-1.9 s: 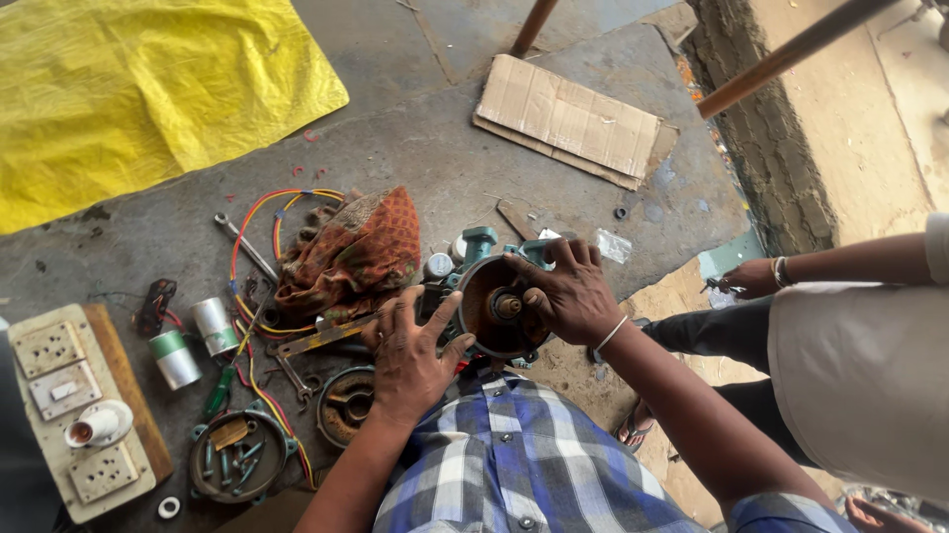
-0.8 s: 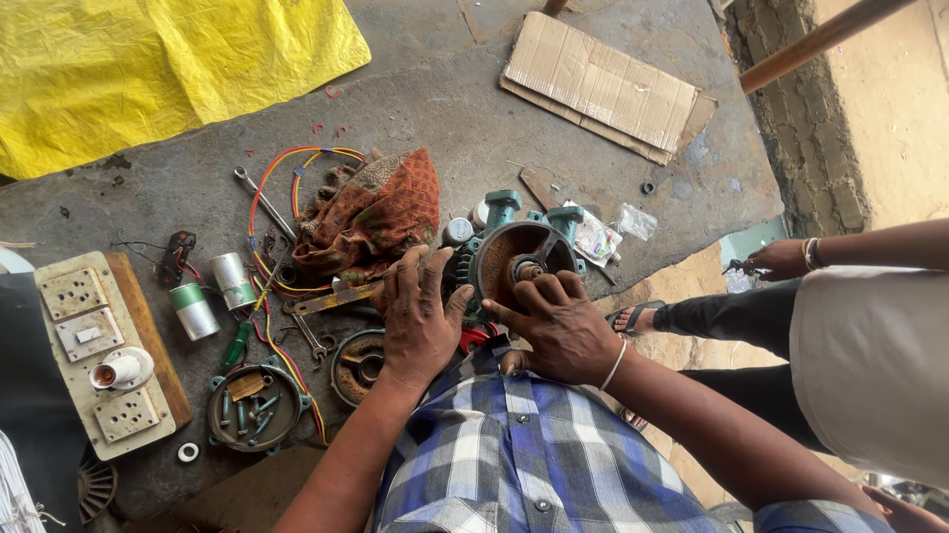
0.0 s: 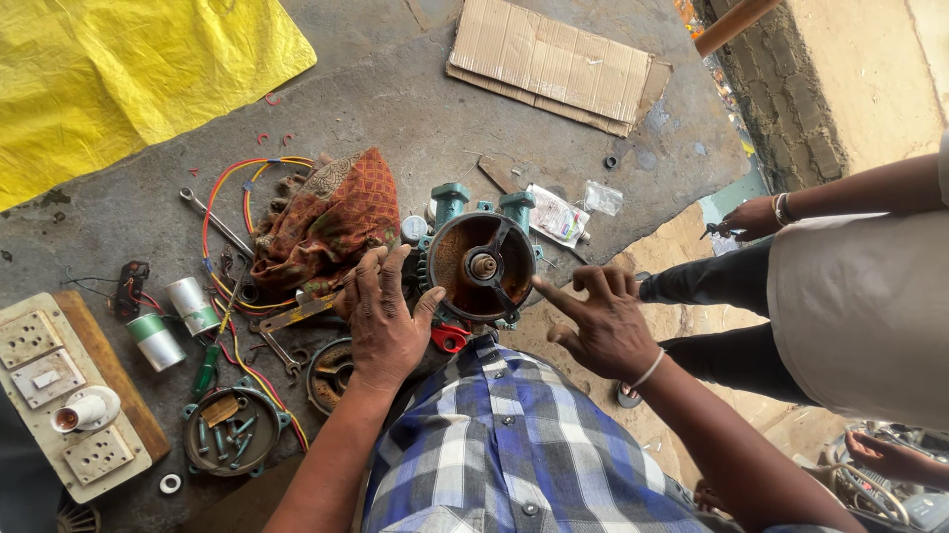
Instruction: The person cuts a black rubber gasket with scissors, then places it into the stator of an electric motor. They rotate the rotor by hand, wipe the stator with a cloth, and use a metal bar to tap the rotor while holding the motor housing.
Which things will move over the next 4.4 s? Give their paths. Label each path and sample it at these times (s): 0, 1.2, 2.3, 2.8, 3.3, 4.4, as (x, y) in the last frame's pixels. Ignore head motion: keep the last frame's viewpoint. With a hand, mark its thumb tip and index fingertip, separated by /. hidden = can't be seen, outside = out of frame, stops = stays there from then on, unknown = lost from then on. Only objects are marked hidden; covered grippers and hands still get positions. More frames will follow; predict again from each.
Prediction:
right hand: (544, 334)/(535, 284) (497, 365)/(476, 323) (512, 292)/(502, 239) (526, 259)/(495, 232) (523, 275)/(519, 227) (547, 317)/(532, 281)

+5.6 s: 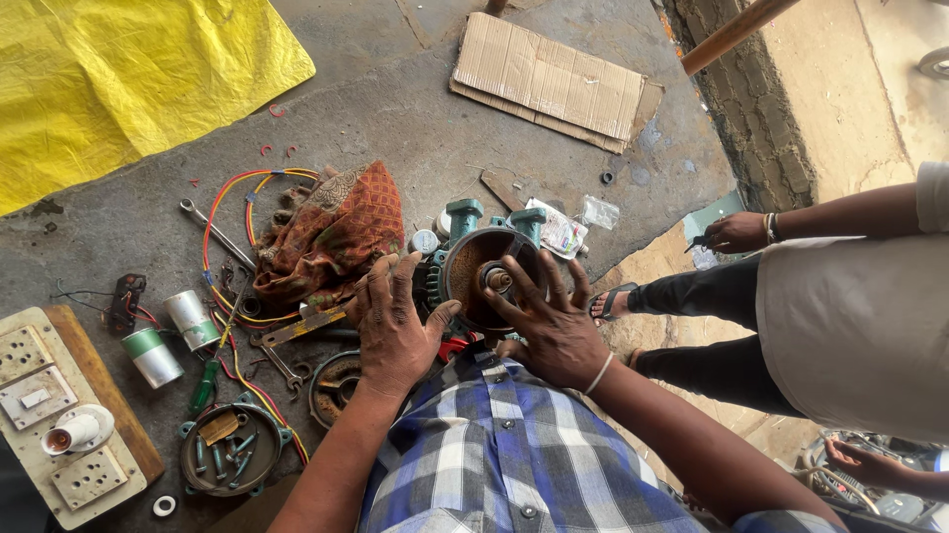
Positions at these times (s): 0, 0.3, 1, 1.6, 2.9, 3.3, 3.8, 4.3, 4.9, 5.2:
left hand: (460, 306)/(413, 254) (461, 306)/(413, 253) (461, 301)/(406, 252) (463, 301)/(406, 253) (438, 292)/(388, 259) (454, 295)/(408, 256) (458, 302)/(415, 258) stops
right hand: (491, 352)/(486, 291) (521, 344)/(505, 303) (516, 276)/(488, 262) (545, 290)/(517, 264) (474, 347)/(448, 284) (496, 376)/(469, 317) (565, 354)/(543, 309) (553, 360)/(530, 316) (539, 364)/(529, 316) (527, 372)/(515, 317)

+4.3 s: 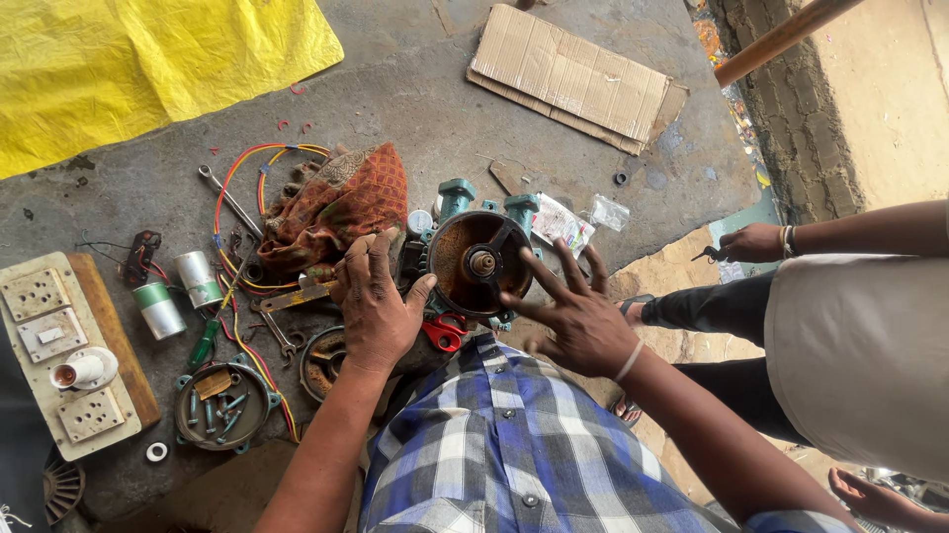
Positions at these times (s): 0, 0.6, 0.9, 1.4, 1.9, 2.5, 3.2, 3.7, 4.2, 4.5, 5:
left hand: (436, 281)/(391, 230) (435, 281)/(390, 228) (435, 280)/(390, 227) (433, 277)/(387, 226) (393, 270)/(358, 236) (394, 272)/(365, 236) (435, 273)/(394, 230) (436, 275)/(392, 231) (424, 281)/(381, 238) (411, 303)/(368, 270) (429, 334)/(385, 311)
right hand: (521, 346)/(506, 301) (506, 348)/(504, 301) (493, 355)/(491, 301) (479, 355)/(456, 309) (431, 318)/(419, 254) (437, 293)/(432, 233) (478, 272)/(479, 204) (543, 322)/(533, 257) (550, 334)/(530, 285) (546, 330)/(529, 275) (554, 326)/(532, 287)

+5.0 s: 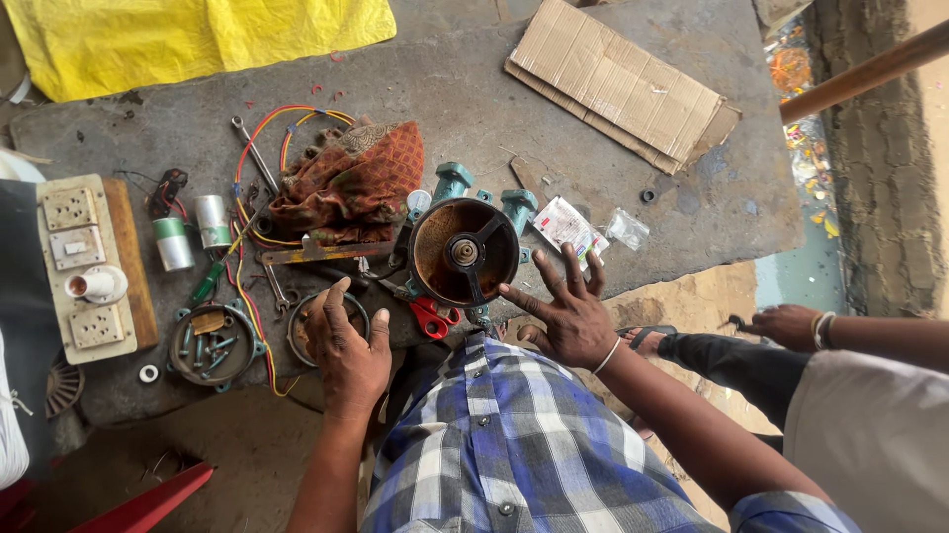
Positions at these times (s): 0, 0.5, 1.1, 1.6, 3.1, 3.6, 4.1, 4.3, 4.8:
orange patterned cloth: (350, 181) (350, 181) (350, 181) (350, 181) (425, 110) (477, 108) (403, 130) (383, 135) (363, 97)
left hand: (386, 314)/(343, 281) (393, 331)/(348, 302) (367, 359)/(328, 335) (342, 296)/(280, 247) (196, 150)/(179, 118) (289, 136)/(271, 113) (268, 177)/(258, 113) (261, 132)/(275, 105) (330, 89)/(250, 45)
right hand: (515, 333)/(502, 288) (534, 295)/(520, 246) (597, 229)/(550, 239) (610, 180)/(566, 185) (325, 179)/(316, 168) (339, 165)/(344, 139) (316, 195)/(317, 206) (328, 199)/(340, 214) (605, 252)/(639, 234)

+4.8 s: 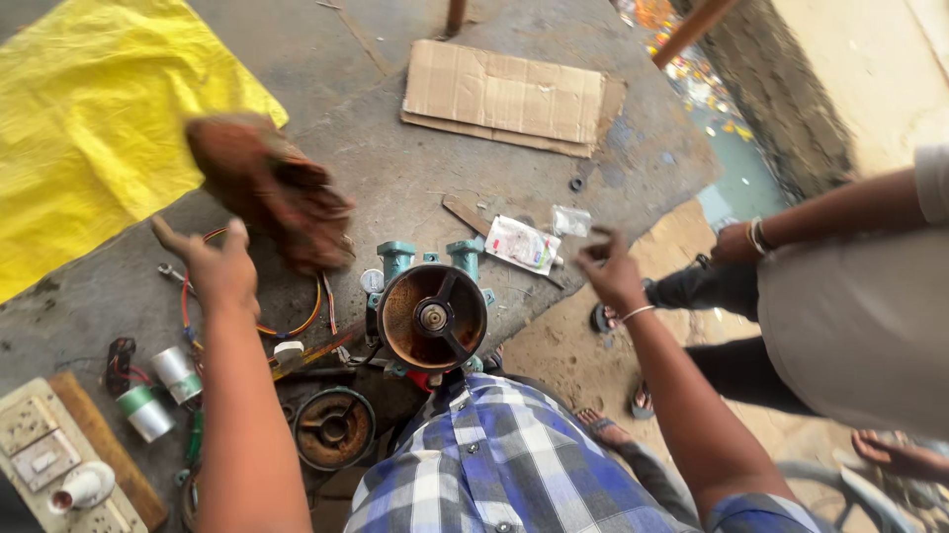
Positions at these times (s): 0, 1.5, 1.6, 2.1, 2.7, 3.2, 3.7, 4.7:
round rusty pump cover plate: (332, 428) (335, 410) (335, 412) (314, 416) (295, 475) (381, 391) (438, 312) (444, 319)
left hand: (238, 205)/(138, 195) (355, 421)/(342, 386) (358, 418)/(348, 382) (322, 415)/(299, 389) (199, 532)/(230, 474) outside/(259, 430) (386, 298)/(371, 257) (401, 296)/(401, 275)
right hand: (565, 247)/(587, 217) (552, 308)/(555, 260) (561, 322)/(566, 273) (576, 323)/(581, 283) (547, 298)/(507, 262) (421, 328)/(385, 302) (506, 273)/(468, 245) (484, 284)/(471, 267)

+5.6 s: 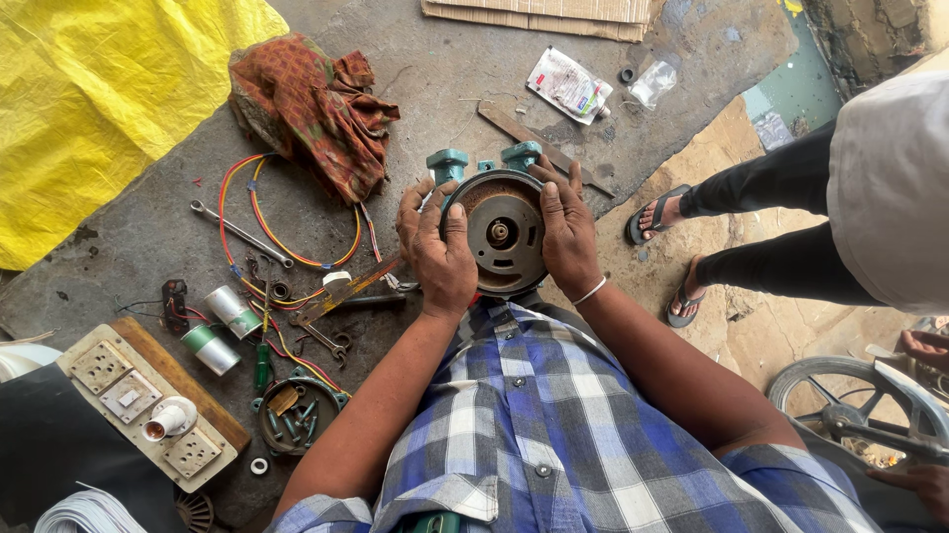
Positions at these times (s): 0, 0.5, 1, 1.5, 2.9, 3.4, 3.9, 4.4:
dark metal bar: (369, 301) (369, 301) (369, 301) (369, 301) (369, 301) (369, 301) (369, 301) (365, 332)
left hand: (460, 206)/(457, 187) (453, 209)/(452, 190) (455, 206)/(452, 187) (456, 207)/(453, 188) (458, 212)/(456, 193) (432, 214)/(421, 184) (370, 286)/(381, 311) (370, 319)/(383, 324)
right hand: (547, 186)/(528, 170) (543, 183)/(527, 170) (545, 180)/(525, 171) (546, 177)/(530, 165) (558, 187)/(539, 167) (580, 187)/(559, 163) (614, 248)/(602, 256) (612, 249)/(600, 247)

